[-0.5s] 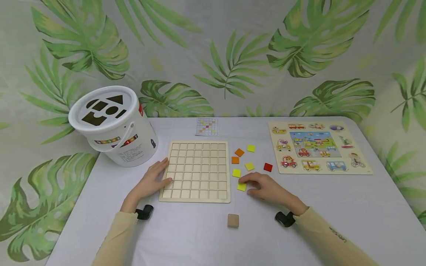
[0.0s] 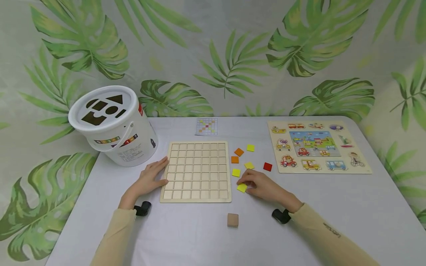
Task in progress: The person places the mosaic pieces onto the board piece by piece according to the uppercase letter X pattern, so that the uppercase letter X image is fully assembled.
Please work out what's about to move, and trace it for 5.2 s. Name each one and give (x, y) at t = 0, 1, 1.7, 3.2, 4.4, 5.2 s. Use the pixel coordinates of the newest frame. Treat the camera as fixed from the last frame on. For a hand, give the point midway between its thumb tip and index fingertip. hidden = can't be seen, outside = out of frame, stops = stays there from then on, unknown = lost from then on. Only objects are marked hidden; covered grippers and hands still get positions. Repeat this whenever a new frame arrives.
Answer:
yellow square tile: (242, 188) (218, 159) (186, 151) (182, 153) stops
orange square tile: (239, 152) (239, 152) (239, 152) hidden (227, 150) (213, 152)
right hand: (244, 187) (220, 161) (190, 152) (233, 147) (227, 151) (216, 153)

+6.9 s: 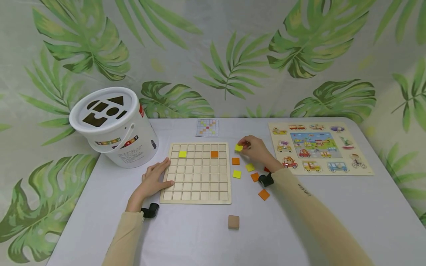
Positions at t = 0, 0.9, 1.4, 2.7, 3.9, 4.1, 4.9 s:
yellow square tile: (239, 148) (189, 161) stops
orange square tile: (236, 161) (236, 161) (236, 161) (236, 161) (207, 160) stops
right hand: (242, 148) (194, 160) (194, 161) (239, 161) (210, 160) (210, 160) (215, 158)

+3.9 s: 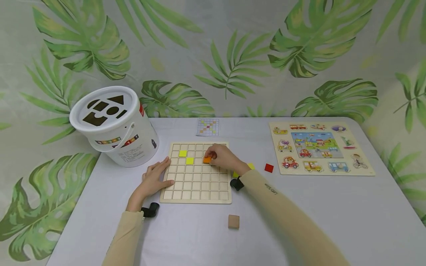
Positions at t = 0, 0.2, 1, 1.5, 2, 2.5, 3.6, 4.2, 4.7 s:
red square tile: (269, 168) (269, 168) (269, 168) (269, 168) (269, 167) (246, 163) (198, 167) stops
right hand: (211, 160) (211, 160) (215, 157) (262, 160) (270, 168) (247, 164) (200, 168) (203, 165) (248, 164)

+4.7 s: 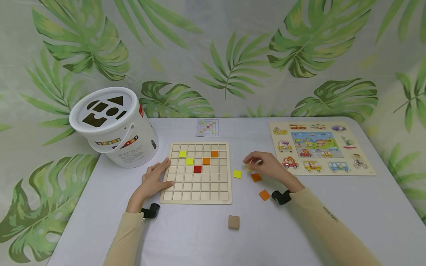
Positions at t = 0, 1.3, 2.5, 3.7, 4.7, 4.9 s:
orange square tile: (256, 177) (241, 172) (188, 177) stops
yellow square tile: (250, 167) (250, 167) (250, 167) (251, 168) (224, 170) (213, 174)
right hand: (248, 164) (243, 173) (191, 177) (252, 168) (228, 170) (216, 175)

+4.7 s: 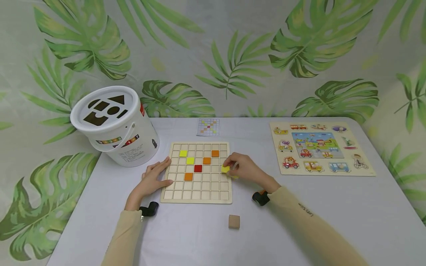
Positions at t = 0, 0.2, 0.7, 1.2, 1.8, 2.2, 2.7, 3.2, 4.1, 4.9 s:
yellow square tile: (225, 169) (213, 174) (206, 177) stops
orange square tile: (264, 193) (264, 193) (264, 193) (264, 193) (264, 193) (264, 195) (251, 187) (207, 176) (179, 185) (179, 186)
right hand: (228, 170) (216, 174) (209, 177) (211, 176) (254, 178) (265, 194) (252, 187) (209, 177) (181, 187) (233, 170)

